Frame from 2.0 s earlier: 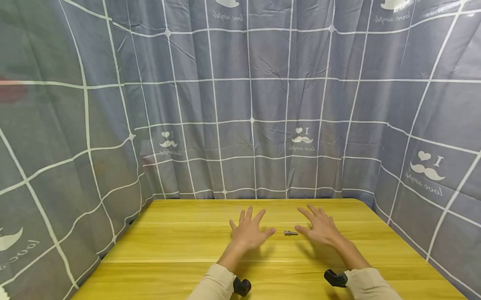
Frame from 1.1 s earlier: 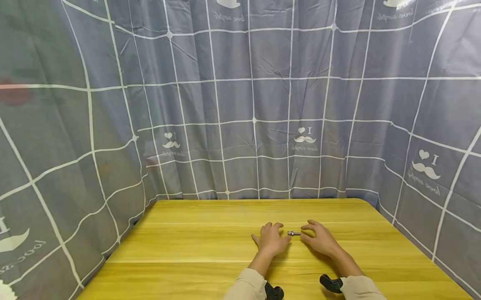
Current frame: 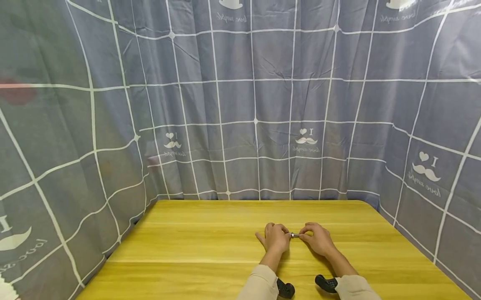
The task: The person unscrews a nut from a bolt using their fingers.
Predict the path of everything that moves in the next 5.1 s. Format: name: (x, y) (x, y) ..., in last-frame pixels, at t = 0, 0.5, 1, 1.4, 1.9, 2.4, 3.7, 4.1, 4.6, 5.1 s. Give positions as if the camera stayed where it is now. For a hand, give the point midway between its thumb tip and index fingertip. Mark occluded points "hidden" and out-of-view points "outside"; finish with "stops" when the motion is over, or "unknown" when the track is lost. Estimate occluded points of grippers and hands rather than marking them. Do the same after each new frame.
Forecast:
silver metal bolt: (295, 235) (292, 229) (283, 226) (275, 222) (268, 217) (268, 208) stops
small silver nut: (293, 235) (289, 229) (280, 226) (273, 222) (265, 217) (264, 208) stops
left hand: (289, 235) (285, 229) (276, 226) (268, 223) (261, 218) (260, 208) stops
right hand: (298, 237) (295, 231) (287, 227) (279, 225) (272, 219) (272, 210) (264, 208) stops

